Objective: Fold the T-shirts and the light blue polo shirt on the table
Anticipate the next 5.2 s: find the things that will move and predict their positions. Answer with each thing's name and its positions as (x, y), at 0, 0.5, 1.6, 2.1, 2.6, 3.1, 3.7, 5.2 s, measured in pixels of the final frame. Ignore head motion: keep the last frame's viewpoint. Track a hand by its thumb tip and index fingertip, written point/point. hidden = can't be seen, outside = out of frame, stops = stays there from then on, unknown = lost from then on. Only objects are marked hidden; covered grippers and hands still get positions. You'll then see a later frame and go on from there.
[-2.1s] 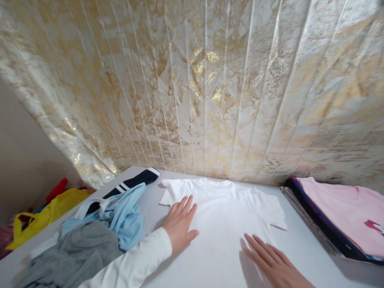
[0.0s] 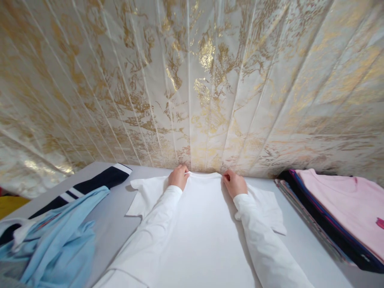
white T-shirt: (203, 232) (202, 221) (201, 223) (199, 221) (200, 222) (202, 233) stops
left hand: (190, 174)/(188, 172) (240, 200)/(238, 193) (245, 199)/(236, 183) (262, 214)/(255, 197) (264, 215)/(254, 195) outside/(271, 243) outside outside
right hand: (225, 177)/(223, 177) (259, 185)/(258, 186) (267, 187)/(267, 187) (276, 194)/(272, 187) (275, 203)/(269, 197) (274, 233)/(265, 221) (273, 235)/(261, 220) outside

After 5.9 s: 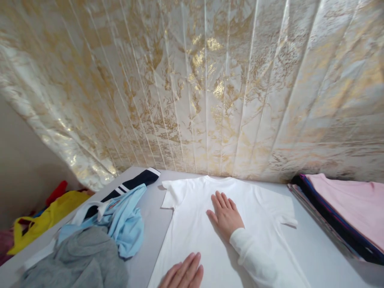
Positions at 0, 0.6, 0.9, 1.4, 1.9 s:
left hand: (195, 279)/(204, 257) (200, 199)/(196, 188) (210, 201)/(208, 190) (204, 186)/(200, 178) (207, 192)/(203, 182)
right hand: (209, 210)/(212, 195) (236, 201)/(241, 190) (233, 200)/(237, 191) (233, 190)/(237, 182) (235, 195)/(240, 185)

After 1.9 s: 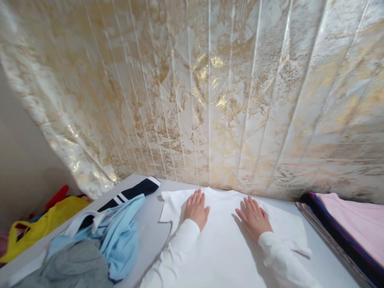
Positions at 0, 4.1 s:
left hand: (208, 207)/(204, 195) (190, 254)/(195, 226)
right hand: (239, 212)/(244, 201) (194, 202)/(195, 188)

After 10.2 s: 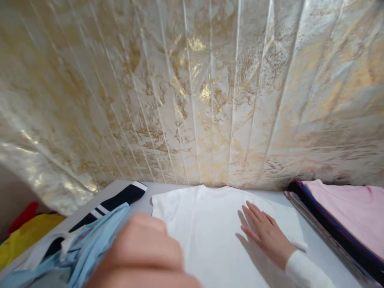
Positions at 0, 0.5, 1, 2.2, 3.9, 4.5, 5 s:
white T-shirt: (215, 237) (215, 237) (215, 237) (215, 237) (226, 279) (227, 279) (225, 272)
right hand: (243, 228)/(242, 209) (267, 261)/(263, 231) outside/(302, 265) outside/(248, 285) outside outside outside

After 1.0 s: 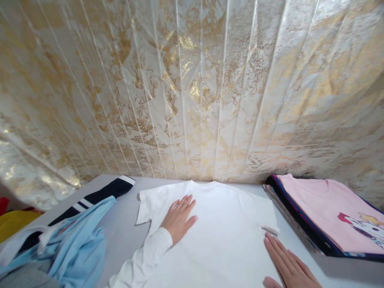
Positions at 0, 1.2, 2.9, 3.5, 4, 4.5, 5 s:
white T-shirt: (205, 232) (205, 232) (208, 257) (208, 255) (206, 250) stops
left hand: (196, 217)/(196, 202) outside/(202, 259) outside outside outside outside outside
right hand: (267, 277)/(268, 243) outside/(223, 261) outside outside outside (147, 281)/(144, 251) (149, 249)/(150, 223)

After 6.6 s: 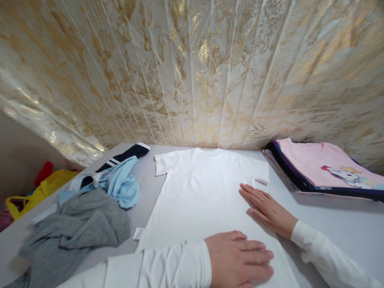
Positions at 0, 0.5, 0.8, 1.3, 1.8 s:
left hand: outside/(269, 269) (267, 276)/(280, 268) unknown
right hand: (248, 211)/(239, 192) (251, 205)/(241, 190) (251, 188)/(247, 175) (222, 159)/(217, 154) (223, 158)/(228, 152)

